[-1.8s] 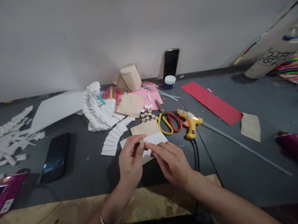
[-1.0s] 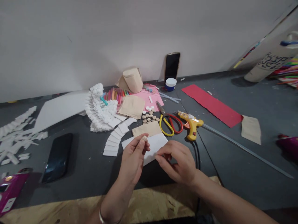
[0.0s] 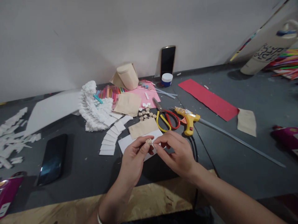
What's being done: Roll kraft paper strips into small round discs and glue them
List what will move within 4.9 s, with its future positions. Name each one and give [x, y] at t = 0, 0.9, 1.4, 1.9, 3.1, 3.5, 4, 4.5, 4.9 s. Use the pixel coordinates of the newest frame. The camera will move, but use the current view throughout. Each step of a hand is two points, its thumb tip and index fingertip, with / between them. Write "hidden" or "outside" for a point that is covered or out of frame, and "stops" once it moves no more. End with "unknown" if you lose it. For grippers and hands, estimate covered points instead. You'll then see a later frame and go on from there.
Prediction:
small rolled kraft paper disc: [149, 142] [144, 138] [142, 132] [139, 134] [133, 137] [137, 138] [140, 139] [144, 141] [139, 138]
left hand: [150, 142]/[153, 138] [147, 138]/[147, 134] [143, 134]/[141, 129] [142, 137]/[138, 128] [132, 138]/[138, 133] [136, 138]/[142, 136] [138, 138]/[144, 137] [143, 141]/[148, 137] [138, 138]/[143, 134]
right hand: [156, 143]/[155, 146] [179, 131]/[177, 133] unknown

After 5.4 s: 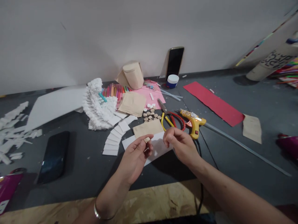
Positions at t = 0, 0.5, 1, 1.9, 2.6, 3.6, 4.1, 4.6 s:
small rolled kraft paper disc: [147, 140] [150, 142] [155, 146] [170, 133] [182, 151] [181, 150] [181, 150] [183, 147]
left hand: [146, 140]/[152, 136] [150, 142]/[155, 138] [154, 145]/[159, 147] [156, 143]/[153, 151] [161, 149]/[159, 155] stops
right hand: [166, 134]/[169, 144] [175, 129]/[170, 131] [159, 146]/[155, 143] [173, 134]/[171, 131] [185, 152]/[182, 153] [184, 153]/[182, 156] [183, 152]/[183, 156] [186, 147]/[184, 147]

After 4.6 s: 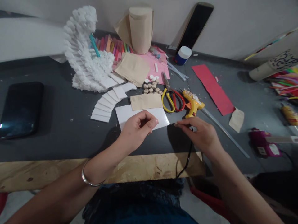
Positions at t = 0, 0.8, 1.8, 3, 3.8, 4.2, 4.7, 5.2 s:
small rolled kraft paper disc: [176, 124] [174, 127] [172, 133] [166, 134] [167, 132] [169, 132] [175, 129] [173, 127]
left hand: [159, 120]/[155, 126] [156, 118]/[152, 124] [156, 119]/[152, 125] [170, 133]/[161, 137] [170, 133]/[161, 136] [170, 131]/[163, 137] [162, 124]/[160, 131] [164, 125]/[160, 132]
right hand: [179, 125]/[177, 125] [176, 129]/[174, 130] [175, 134]/[173, 134] [168, 135]/[169, 134] [168, 133]/[169, 132] [171, 133]/[171, 131] [177, 130]/[176, 131] [175, 129]/[174, 131]

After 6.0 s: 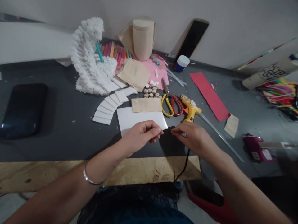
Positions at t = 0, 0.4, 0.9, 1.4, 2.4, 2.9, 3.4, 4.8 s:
small rolled kraft paper disc: [172, 131] [175, 130] [184, 138] [171, 129] [163, 129] [187, 113] [179, 117] [156, 87]
kraft paper strip: [147, 105] [147, 105] [147, 105] [147, 105] [147, 105] [147, 105] [147, 105] [163, 136]
left hand: [163, 129]/[160, 135] [164, 129]/[161, 136] [163, 129]/[161, 135] [163, 130]/[164, 125] [156, 124]/[154, 130] unknown
right hand: [174, 132]/[173, 134] [176, 131]/[176, 132] [185, 138]/[184, 137] [175, 128]/[172, 127] [166, 127]/[165, 127] [193, 111]/[180, 112] [185, 116]/[173, 112] [159, 89]/[156, 82]

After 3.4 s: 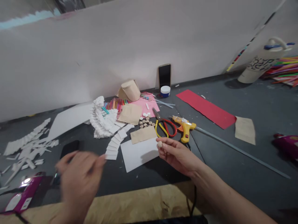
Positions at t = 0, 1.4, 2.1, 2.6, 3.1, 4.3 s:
small rolled kraft paper disc: [160, 144] [148, 119] hidden hidden hidden hidden
kraft paper strip: [143, 134] [159, 162] [149, 147] [150, 147] [143, 146] [145, 151]
right hand: [161, 144]/[157, 140] [150, 120]/[147, 115] [156, 126]/[153, 126] [158, 119]/[150, 112] [144, 148]/[141, 147] [155, 149]/[156, 150]

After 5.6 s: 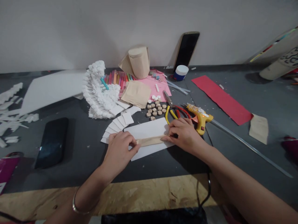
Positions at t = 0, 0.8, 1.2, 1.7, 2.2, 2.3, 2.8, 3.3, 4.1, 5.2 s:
kraft paper strip: [151, 141] [154, 140] [149, 142] [147, 142] [156, 141] [159, 141] [156, 150] [156, 145] [154, 144] [152, 140]
left hand: [138, 144]/[134, 148] [137, 148]/[152, 141] [140, 149]/[151, 141] [140, 160]/[138, 138] [164, 168]/[156, 142] [164, 167]/[156, 141] [148, 157]/[152, 151] [149, 145]/[152, 137] [143, 144]/[142, 146] [138, 139]/[142, 138]
right hand: [162, 138]/[171, 139] [168, 131]/[168, 127] [155, 172]/[151, 140] [155, 175]/[151, 142] [166, 168]/[163, 140] [171, 164]/[167, 139] [165, 156]/[161, 151] [162, 142]/[161, 142] [166, 141]/[168, 142] [166, 137]/[164, 137]

